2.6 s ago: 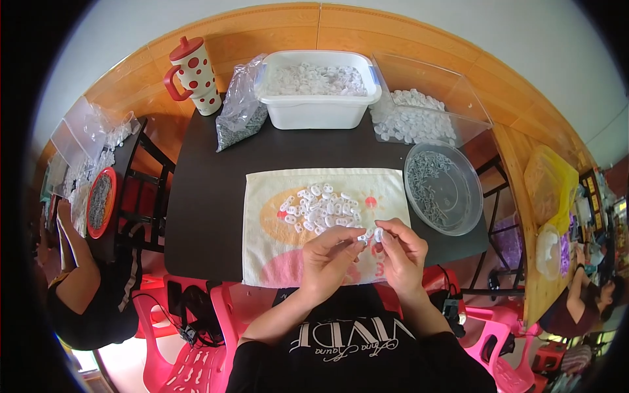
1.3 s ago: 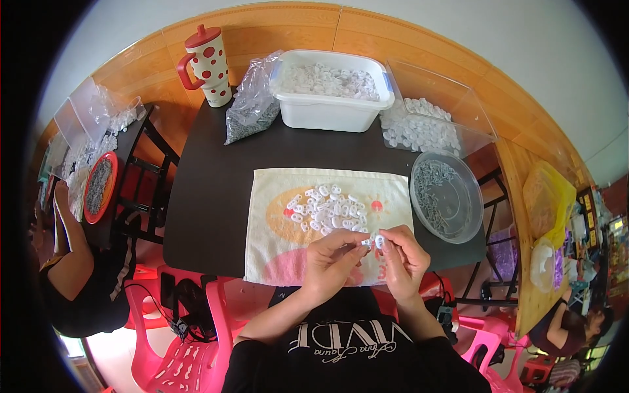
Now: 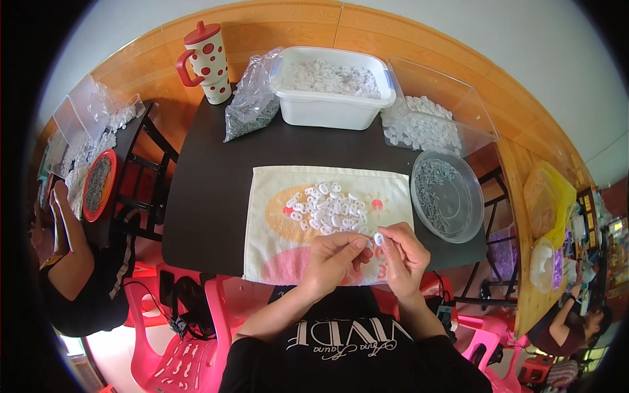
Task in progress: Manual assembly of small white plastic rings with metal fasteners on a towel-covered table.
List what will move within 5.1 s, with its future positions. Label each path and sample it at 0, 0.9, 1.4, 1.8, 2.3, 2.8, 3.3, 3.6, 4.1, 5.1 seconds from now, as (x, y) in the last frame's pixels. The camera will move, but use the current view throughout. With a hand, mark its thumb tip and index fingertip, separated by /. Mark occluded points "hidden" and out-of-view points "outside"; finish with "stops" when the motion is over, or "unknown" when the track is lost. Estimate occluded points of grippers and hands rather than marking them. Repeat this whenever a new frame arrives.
white oval plastic shell: (378, 239) (377, 240) (369, 246) (369, 245) (367, 249) (369, 253) (367, 256) (365, 262) (364, 266) hidden
left hand: (360, 242)/(369, 241) (360, 245)/(369, 246) (362, 247)/(369, 242) (363, 254)/(369, 242) (358, 255)/(365, 242) (360, 261)/(367, 248) (359, 262)/(366, 250) (360, 265)/(367, 255) (361, 271)/(364, 263) (350, 263)/(354, 251)
right hand: (383, 240)/(380, 229) (381, 242)/(378, 232) (375, 246)/(369, 236) (375, 247)/(371, 238) (370, 259)/(367, 240) (369, 264)/(371, 243) (367, 265)/(370, 244) (367, 266)/(369, 249) (366, 268)/(368, 256) (370, 216)/(365, 207)

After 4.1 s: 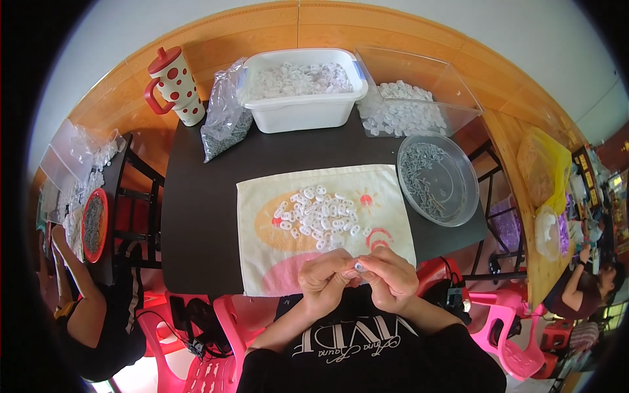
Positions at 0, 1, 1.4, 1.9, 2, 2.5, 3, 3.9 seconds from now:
small white plastic insert: hidden hidden hidden (348, 249) (345, 250) hidden hidden (372, 246)
left hand: (358, 272)/(359, 263) (347, 263)/(349, 251) (342, 256)/(349, 244) (346, 254)/(347, 239) (343, 254)/(345, 239) (345, 252)/(349, 245) (362, 244)/(364, 233) (363, 248)/(364, 222)
right hand: (363, 268)/(361, 257) (361, 213)/(354, 205) (359, 256)/(352, 251) (437, 198)/(433, 192) (433, 198)/(429, 192) (437, 192)/(432, 186) (437, 207)/(436, 202) (378, 237)/(374, 239)

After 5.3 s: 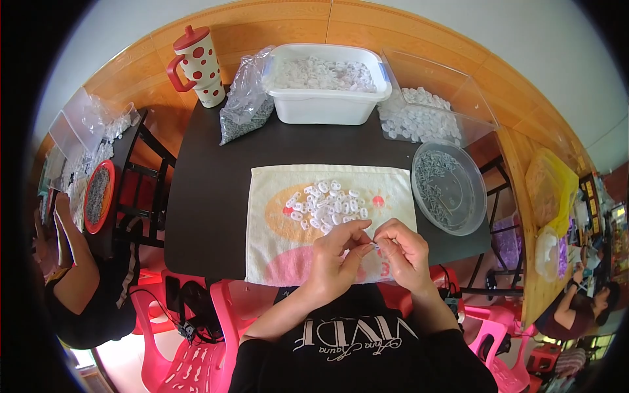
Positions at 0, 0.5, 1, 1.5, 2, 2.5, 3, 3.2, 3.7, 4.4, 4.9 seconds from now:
small white plastic insert: (374, 246) (373, 243) (372, 240) (371, 238) (365, 233) (353, 234) (342, 236) (359, 243) (364, 245) hidden hidden
left hand: (365, 247)/(368, 223) (362, 245)/(362, 230) (363, 243)/(363, 228) (363, 237)/(362, 233) (361, 240)/(367, 231) (322, 229)/(325, 221) (337, 242)/(339, 223) (355, 252)/(360, 230) (360, 255)/(366, 230) (360, 253)/(364, 230) (349, 252)/(356, 238)
right hand: (380, 240)/(379, 242) (374, 241)/(380, 245) (383, 237)/(380, 227) (381, 240)/(385, 228) (373, 242)/(382, 233) (372, 241)/(368, 235) (371, 242)/(371, 240) (379, 236)/(378, 233) (379, 237)/(376, 228) (373, 246)/(368, 237) (371, 252)/(362, 245)

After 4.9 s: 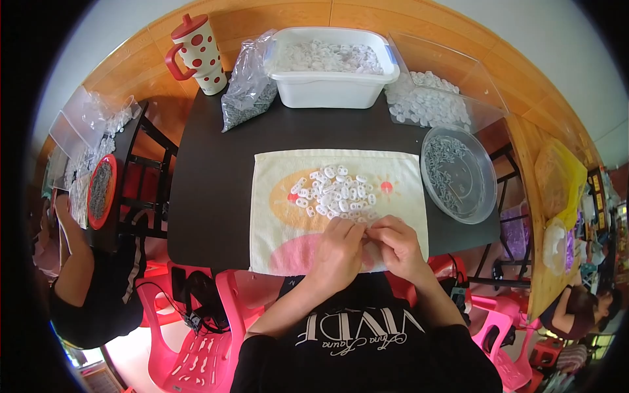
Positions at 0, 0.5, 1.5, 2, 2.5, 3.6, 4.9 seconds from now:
left hand: (357, 240)/(364, 225) (348, 245)/(361, 236) (348, 252)/(358, 240) (342, 250)/(347, 233) (298, 224)/(282, 196) (343, 239)/(345, 219) (368, 193)/(367, 188)
right hand: (380, 240)/(370, 233) (375, 250)/(368, 241) (371, 254)/(370, 246) (455, 112)/(454, 108) (395, 194)/(385, 175) (433, 185)/(430, 175) (459, 181)/(459, 179)

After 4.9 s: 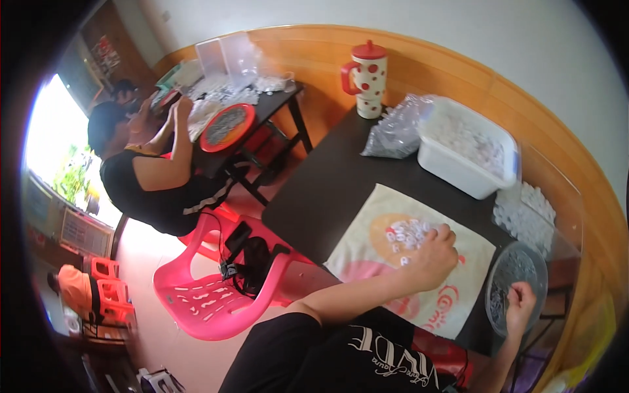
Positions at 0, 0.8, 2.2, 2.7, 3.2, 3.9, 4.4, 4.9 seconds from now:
small white plastic insert: hidden hidden (438, 270) (439, 277) (438, 279) (428, 265) (429, 276) (430, 287)
left hand: (442, 264)/(444, 259) (432, 273)/(447, 266) (429, 277)/(440, 265) (430, 277)/(437, 273) (430, 278)/(435, 275) (418, 266)/(427, 260) (415, 272)/(424, 265) (422, 288)/(431, 280)
right hand: (513, 292)/(513, 291) (455, 282)/(455, 273) (447, 281)/(448, 266) (450, 278)/(452, 263) (446, 286)/(444, 268) (455, 290)/(457, 281) (433, 294)/(437, 290) (452, 287)/(453, 283)

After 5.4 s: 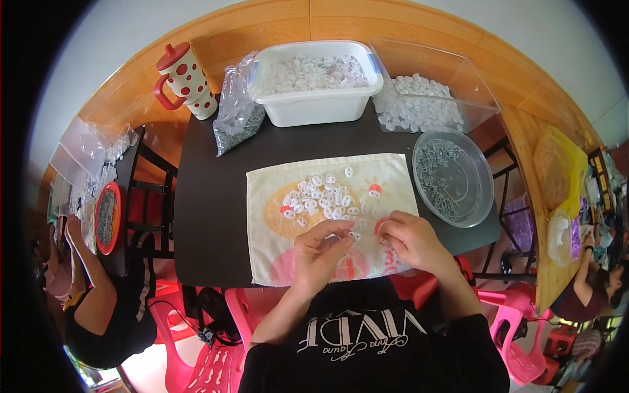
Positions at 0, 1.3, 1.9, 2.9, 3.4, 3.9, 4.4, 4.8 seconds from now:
white oval plastic shell: hidden (365, 228) (364, 236) (365, 244) (359, 253) (442, 122) hidden hidden
left hand: (349, 241)/(350, 224) (359, 246)/(361, 220) (356, 245)/(358, 224) (359, 253)/(363, 240) (359, 259)/(360, 250) (364, 259)/(368, 242) (359, 257)/(365, 246) (358, 260)/(364, 249)
right hand: (393, 232)/(386, 231) (372, 228)/(368, 224) (371, 246)/(364, 231) (370, 251)/(367, 236) (364, 256)/(362, 247) (445, 132)/(443, 120) (359, 199)/(353, 191) (372, 210)/(363, 201)

